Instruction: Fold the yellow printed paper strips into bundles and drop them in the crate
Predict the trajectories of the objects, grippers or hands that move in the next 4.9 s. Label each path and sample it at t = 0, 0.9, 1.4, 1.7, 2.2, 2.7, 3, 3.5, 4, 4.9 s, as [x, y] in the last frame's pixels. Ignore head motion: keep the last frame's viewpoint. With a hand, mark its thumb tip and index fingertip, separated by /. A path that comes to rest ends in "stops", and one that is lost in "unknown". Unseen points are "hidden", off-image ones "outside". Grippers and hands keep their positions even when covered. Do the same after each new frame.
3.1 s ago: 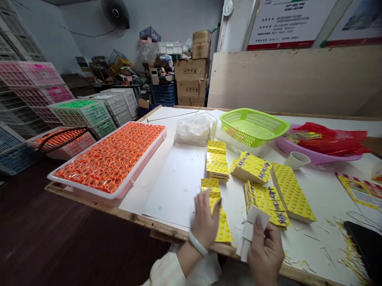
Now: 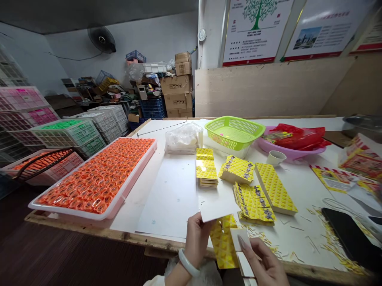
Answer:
yellow slotted divider card with blue lettering: [244, 254] [238, 252] [236, 241] [234, 213] [224, 206] [224, 206] [222, 204] [227, 221] stops
yellow patterned creased paper strip: [222, 230] [214, 223] [216, 221] [223, 226] [224, 226] [224, 228] [223, 228] [220, 231] [219, 229] [218, 229]
left hand: [218, 215]/[221, 219] [198, 212]/[203, 207] [216, 212]/[209, 194] [217, 203]/[217, 204] [219, 203]/[219, 205] [216, 204]/[216, 204] [218, 205]/[218, 204] [217, 209]/[218, 201] [216, 205]/[216, 202] [209, 189]/[211, 192]
right hand: [243, 245]/[240, 245] [236, 238]/[238, 246] [231, 226]/[235, 235] [231, 202]/[235, 208] [220, 197]/[225, 200] [218, 198]/[219, 191] [217, 197]/[220, 189] [226, 203]/[231, 197] stops

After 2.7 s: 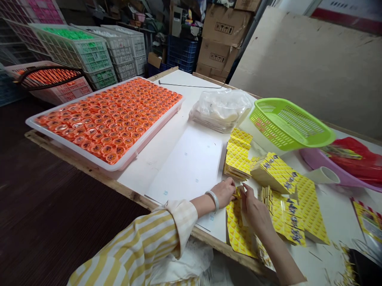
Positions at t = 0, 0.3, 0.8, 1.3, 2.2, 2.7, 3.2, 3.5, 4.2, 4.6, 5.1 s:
yellow slotted divider card with blue lettering: [244, 203] [244, 202] [247, 222] [245, 223] [244, 222] [244, 221] [246, 221] [252, 212] [244, 204] [239, 196] [240, 192]
left hand: [235, 197]/[234, 196] [238, 200]/[236, 198] [237, 204]/[240, 197] [236, 200]/[238, 197] [232, 180]/[232, 183] [228, 182]/[237, 178] [240, 207]/[241, 188] [236, 196]/[233, 196] [233, 194]/[234, 194] [230, 192]/[233, 194] [238, 208]/[235, 204]
right hand: [241, 194]/[243, 185] [243, 194]/[245, 185] [254, 206]/[258, 200] [254, 207]/[257, 199] [254, 206]/[256, 199] [253, 207]/[256, 199] [252, 207]/[257, 199] [255, 201]/[262, 191] [242, 194]/[244, 178] [240, 194]/[239, 178] [238, 189]/[237, 176]

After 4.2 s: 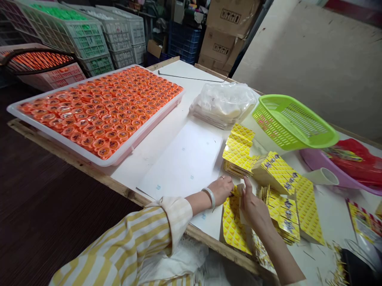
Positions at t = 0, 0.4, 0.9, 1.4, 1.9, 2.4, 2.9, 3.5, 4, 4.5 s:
yellow slotted divider card with blue lettering: [242, 203] [237, 195] [238, 191] [241, 193] [243, 207] [243, 205] [242, 205] [244, 206] [243, 204] [238, 208]
yellow patterned creased paper strip: [233, 222] [232, 223] [234, 220] [233, 215] [230, 220] [227, 218] [227, 215] [226, 218] stops
left hand: [231, 193]/[232, 193] [228, 190]/[231, 192] [236, 207]/[233, 203] [235, 203]/[232, 201] [236, 208]/[231, 209] [232, 211]/[228, 211] [231, 214]/[238, 205] [237, 208]/[239, 205] [235, 200]/[245, 201] [233, 202]/[247, 200]
right hand: [241, 193]/[244, 177] [238, 193]/[238, 177] [237, 188]/[236, 175] [235, 191]/[251, 180] [240, 218]/[251, 215] [241, 223]/[238, 228] [238, 221]/[236, 228] [242, 218]/[239, 218] [241, 214]/[235, 212] [245, 225]/[243, 211]

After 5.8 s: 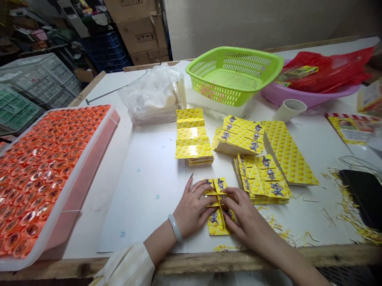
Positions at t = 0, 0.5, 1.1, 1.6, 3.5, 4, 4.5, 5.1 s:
yellow slotted divider card with blue lettering: [217, 203] [217, 202] [221, 211] [280, 265] hidden hidden hidden hidden
yellow patterned creased paper strip: [216, 218] [216, 218] [216, 232] outside hidden hidden hidden hidden
yellow slotted divider card with blue lettering: [263, 176] [263, 176] [263, 176] [263, 176] [272, 251] [297, 248] [283, 231] [295, 269]
yellow patterned creased paper strip: [192, 133] [192, 133] [192, 133] [192, 133] [192, 133] [192, 133] [181, 150] [205, 231]
left hand: [215, 208]/[218, 203] [214, 212]/[222, 204] [219, 230]/[210, 192] outside/[263, 250] unknown
right hand: [227, 211]/[220, 207] [223, 211]/[218, 205] [232, 223]/[226, 220] outside/[290, 282] [287, 268]/[265, 212] [307, 246]/[280, 225] [289, 229]/[275, 219] [222, 275]/[217, 220]

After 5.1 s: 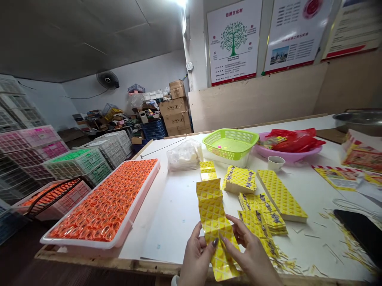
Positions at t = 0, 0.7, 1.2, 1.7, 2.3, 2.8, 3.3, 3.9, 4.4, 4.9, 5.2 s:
yellow slotted divider card with blue lettering: [258, 230] [258, 230] [258, 230] [258, 230] [258, 230] [251, 226] [232, 232] [232, 246] [234, 230] [228, 218] [228, 217]
yellow patterned creased paper strip: [215, 226] [214, 246] [216, 245] [216, 252] [226, 260] [212, 232] [205, 221] [205, 221] [217, 235] [227, 240] [229, 241]
left hand: [217, 238]/[211, 218] [208, 233]/[210, 230] [211, 239]/[216, 234] [206, 235]/[209, 247] [214, 245]/[210, 262] [201, 213]/[200, 220] [207, 214]/[221, 211] unknown
right hand: [222, 234]/[221, 216] [225, 247]/[210, 251] [226, 223]/[219, 212] [215, 240]/[216, 245] [224, 246]/[215, 255] [241, 229]/[262, 214] [237, 242]/[247, 220] [232, 258]/[232, 249] [234, 218]/[243, 232] [228, 209]/[234, 216] [229, 212]/[233, 217]

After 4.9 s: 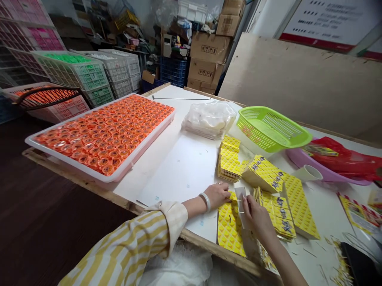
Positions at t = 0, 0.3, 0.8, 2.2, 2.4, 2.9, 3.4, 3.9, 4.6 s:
yellow slotted divider card with blue lettering: [242, 207] [238, 203] [236, 206] [228, 193] [229, 193] [236, 201] [238, 202] stops
yellow patterned creased paper strip: [230, 222] [230, 223] [232, 225] [229, 217] [229, 218] [226, 213] [227, 215] stops
left hand: [231, 200]/[227, 201] [231, 200]/[227, 200] [229, 200]/[228, 198] [230, 207]/[229, 207] [231, 206]/[230, 206] [231, 209]/[228, 208] [230, 212]/[229, 213] [230, 212]/[228, 213] [227, 210]/[226, 211]
right hand: [243, 198]/[244, 205] [239, 199]/[240, 204] [237, 199]/[239, 204] [233, 200]/[234, 201] [233, 200]/[235, 200] [236, 220]/[238, 226] [234, 221]/[232, 225] [234, 221]/[232, 227] [237, 228]/[231, 226]

